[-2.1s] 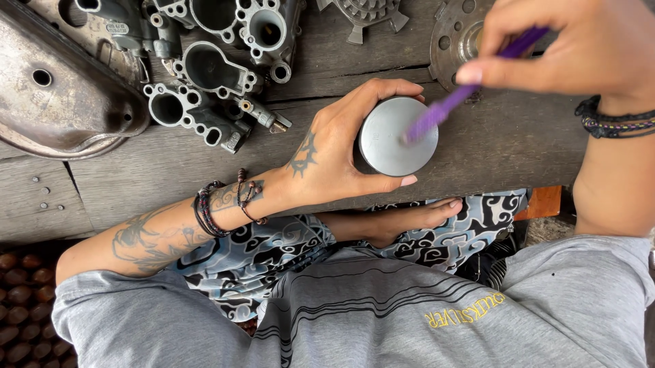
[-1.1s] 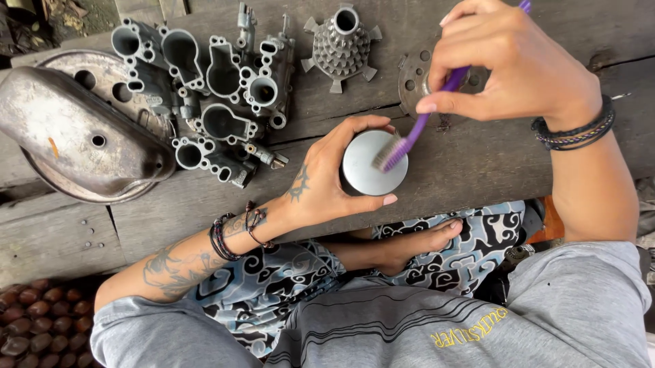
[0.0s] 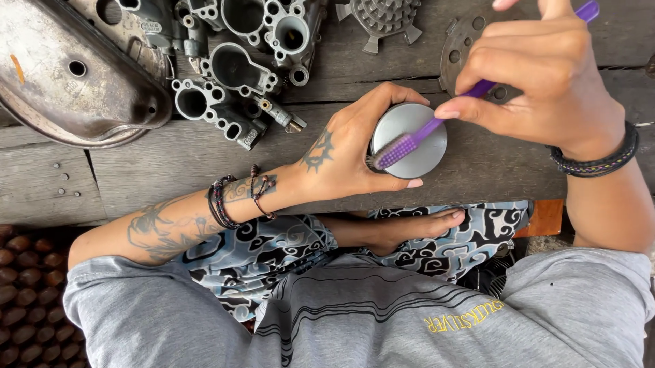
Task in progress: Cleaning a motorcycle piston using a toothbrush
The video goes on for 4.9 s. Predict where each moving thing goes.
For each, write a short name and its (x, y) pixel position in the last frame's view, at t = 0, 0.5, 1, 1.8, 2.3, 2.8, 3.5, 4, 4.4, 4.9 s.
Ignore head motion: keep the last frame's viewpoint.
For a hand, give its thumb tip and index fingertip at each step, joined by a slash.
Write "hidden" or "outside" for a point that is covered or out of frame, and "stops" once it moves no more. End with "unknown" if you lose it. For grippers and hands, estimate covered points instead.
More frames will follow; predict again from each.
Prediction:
purple toothbrush: (477, 92) (469, 74) (473, 76) (469, 81) (479, 52) (478, 58) (475, 61) (473, 65) (471, 77) (471, 105)
right hand: (431, 106)/(473, 103) (447, 54)/(491, 54) (447, 65)/(490, 70) (437, 63)/(475, 75) (480, 13)/(493, 42) (464, 30)/(487, 48) (447, 48)/(479, 66) (445, 47)/(486, 67) (436, 64)/(480, 84) (438, 104)/(474, 108)

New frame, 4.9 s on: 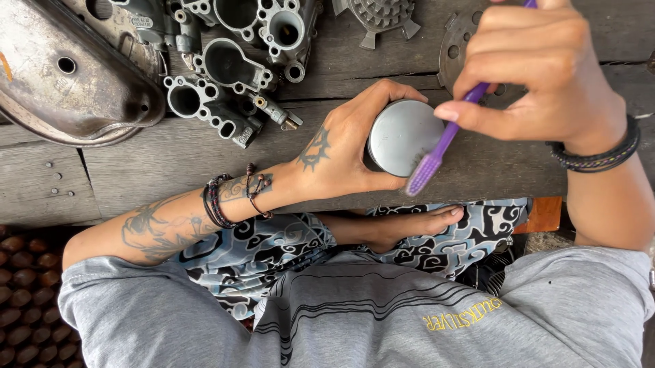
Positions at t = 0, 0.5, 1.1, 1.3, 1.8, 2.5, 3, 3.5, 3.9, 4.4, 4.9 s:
purple toothbrush: (471, 100) (495, 59) (508, 33) (522, 15) (497, 59) (499, 45) (507, 25) (484, 55) (478, 53) (476, 75) (489, 53)
left hand: (410, 175)/(417, 102) (409, 177)/(418, 98) (411, 169)/(418, 88) (412, 168)/(418, 88) (409, 165)/(421, 89) (412, 168)/(419, 89) (410, 169)/(418, 89) (408, 173)/(412, 94) stops
right hand: (437, 100)/(475, 104) (466, 61)/(494, 66) (470, 42)/(498, 53) (483, 17)/(510, 30) (461, 71)/(493, 76) (464, 53)/(494, 63) (476, 26)/(498, 36) (471, 34)/(493, 39) (465, 29)/(487, 31) (445, 84)/(470, 81) (469, 50)/(485, 42)

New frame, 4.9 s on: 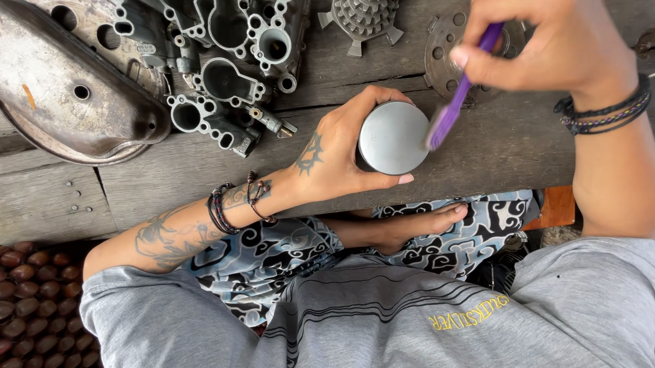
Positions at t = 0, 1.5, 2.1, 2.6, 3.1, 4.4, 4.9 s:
purple toothbrush: (477, 59) (467, 67) (456, 78) (458, 57) (479, 76) (455, 54) (450, 68)
right hand: (458, 58)/(472, 49) (446, 67)/(461, 67) (435, 86)/(449, 86) (478, 62)/(457, 49) (494, 81)/(479, 67) (460, 44)/(452, 45) (458, 56)/(447, 56)

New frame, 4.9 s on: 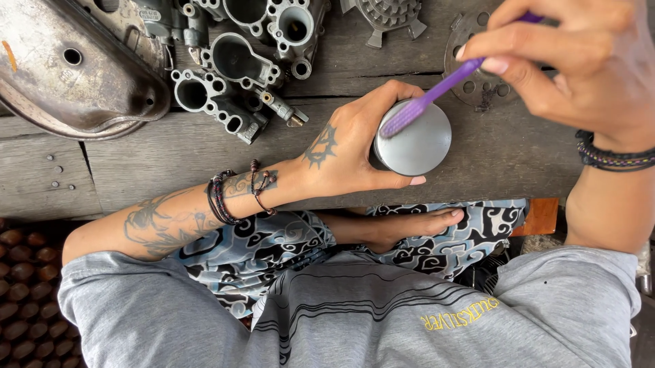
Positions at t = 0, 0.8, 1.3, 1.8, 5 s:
purple toothbrush: (471, 66) (478, 44) (474, 49) (454, 75) hidden
right hand: (481, 55)/(470, 54) (490, 28)/(481, 27) (483, 39)/(478, 27) (459, 72)/(457, 65) unknown

